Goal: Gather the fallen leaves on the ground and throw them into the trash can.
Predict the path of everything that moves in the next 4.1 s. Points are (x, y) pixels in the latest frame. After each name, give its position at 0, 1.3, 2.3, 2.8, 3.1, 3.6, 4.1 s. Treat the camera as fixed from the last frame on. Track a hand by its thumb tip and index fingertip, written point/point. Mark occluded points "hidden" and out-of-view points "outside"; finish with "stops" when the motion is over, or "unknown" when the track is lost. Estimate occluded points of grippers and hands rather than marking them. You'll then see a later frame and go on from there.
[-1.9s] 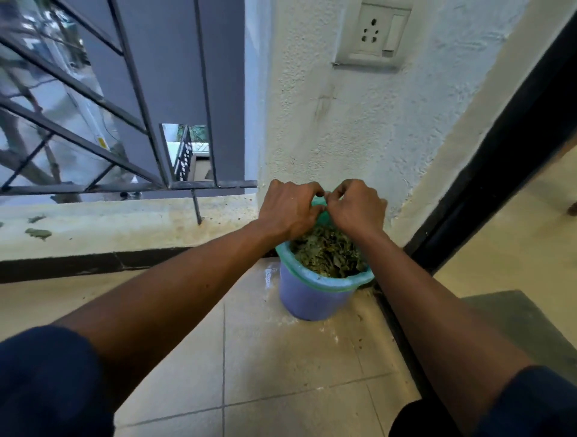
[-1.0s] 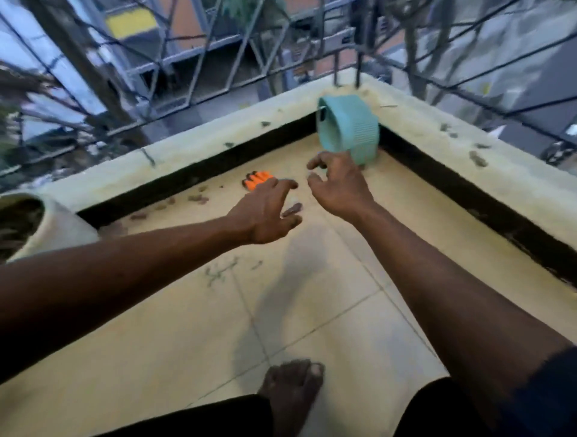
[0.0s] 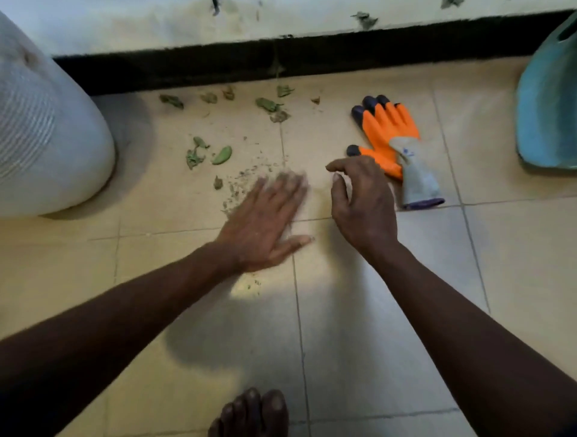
bunch of green fallen leaves: (234, 124) (257, 98) (272, 136) (273, 146) (269, 159) (263, 181) (254, 187)
small pile of leaf crumbs: (248, 182) hidden hidden (221, 170) (221, 170) (249, 146) (257, 170)
left hand: (310, 234)/(301, 183) (262, 138)/(251, 96) (282, 109)/(287, 73) (327, 108)/(332, 74) unknown
right hand: (341, 180)/(333, 169) (290, 152)/(308, 123) (356, 146)/(371, 133) (359, 147)/(379, 128) unknown

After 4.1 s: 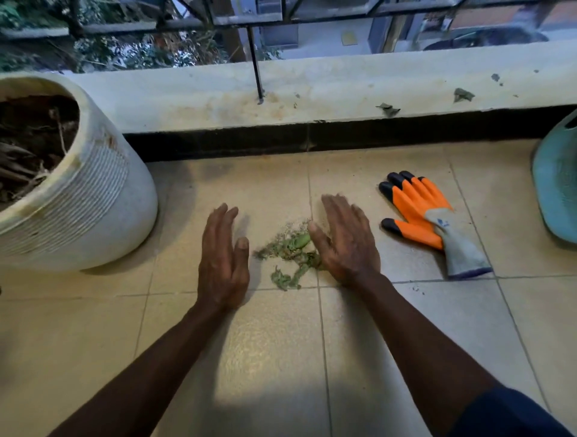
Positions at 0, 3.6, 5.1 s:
bunch of green fallen leaves: (291, 256) (433, 330) (445, 318)
small pile of leaf crumbs: (287, 234) (358, 243) (342, 231)
left hand: (242, 237)/(234, 211) (388, 255)/(335, 209) (350, 274)/(305, 221)
right hand: (311, 224)/(325, 196) (440, 290)/(439, 315) (451, 271)/(452, 297)

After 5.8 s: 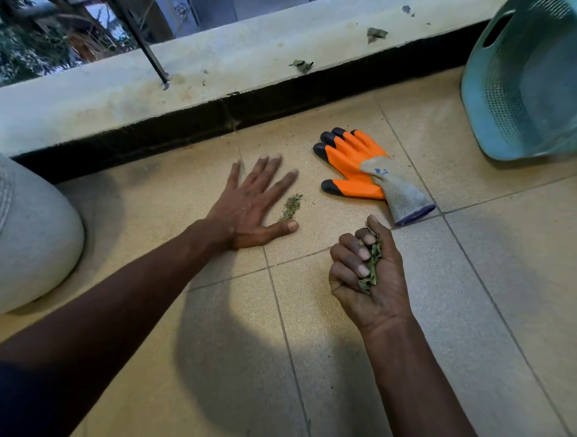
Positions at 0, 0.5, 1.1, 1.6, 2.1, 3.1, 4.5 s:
bunch of green fallen leaves: (371, 262) (352, 274) (377, 248) (341, 229) (362, 235) hidden hidden
small pile of leaf crumbs: (291, 206) (289, 219) (290, 218) (281, 216) (265, 214) hidden hidden
left hand: (298, 221)/(294, 167) (299, 239)/(270, 200) (300, 192)/(272, 212) (285, 187)/(276, 201) (270, 175)/(261, 220) unknown
right hand: (368, 218)/(369, 242) (346, 227)/(349, 253) (377, 204)/(378, 227) (346, 185)/(341, 204) (366, 177)/(361, 203) unknown

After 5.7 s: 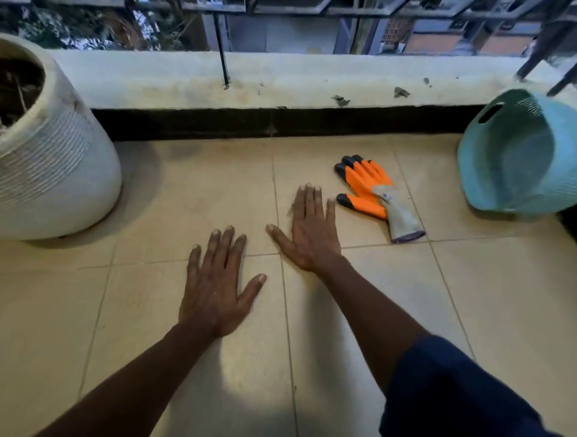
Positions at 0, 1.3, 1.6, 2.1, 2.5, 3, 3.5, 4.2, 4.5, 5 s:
pinch of leaf bits and twigs: (292, 208) hidden (294, 216) (295, 203) (291, 204) (297, 218) (340, 212) hidden hidden hidden
orange and grey gardening glove: (377, 194) (377, 194) (377, 194) (375, 192) (368, 182) stops
left hand: (260, 271)/(239, 232) (261, 273)/(239, 234) (261, 273)/(240, 234) (261, 272)/(240, 233) (262, 272)/(241, 233) (261, 272)/(240, 234) (274, 253)/(255, 218) outside unknown
right hand: (271, 225)/(302, 189) (271, 212)/(290, 181) (295, 234)/(300, 198) (284, 201)/(317, 177) (296, 238)/(286, 212) (308, 239)/(303, 233) (335, 214)/(339, 207) unknown

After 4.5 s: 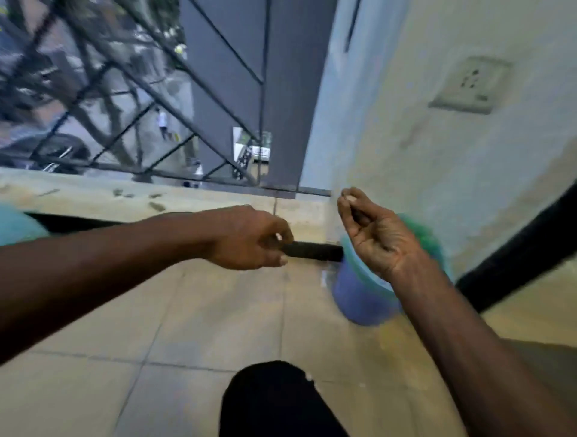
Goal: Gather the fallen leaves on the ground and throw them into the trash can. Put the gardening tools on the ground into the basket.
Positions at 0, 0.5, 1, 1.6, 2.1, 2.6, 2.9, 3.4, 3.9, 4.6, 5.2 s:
left hand: (289, 254)/(294, 237) (357, 283)/(358, 269) (277, 207)/(273, 171) unknown
right hand: (345, 204)/(349, 194) (399, 254)/(386, 252) (364, 223)/(381, 200) unknown

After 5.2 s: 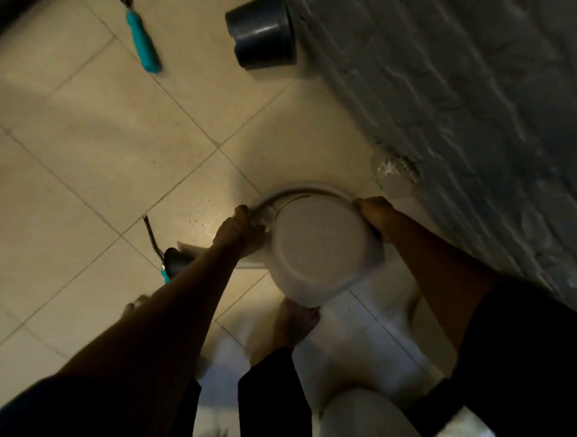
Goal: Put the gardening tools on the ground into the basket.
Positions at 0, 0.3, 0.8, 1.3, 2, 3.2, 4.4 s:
left hand: (264, 224)/(246, 208) (234, 228)/(220, 212) unknown
right hand: (354, 197)/(359, 207) (346, 187)/(344, 188) unknown

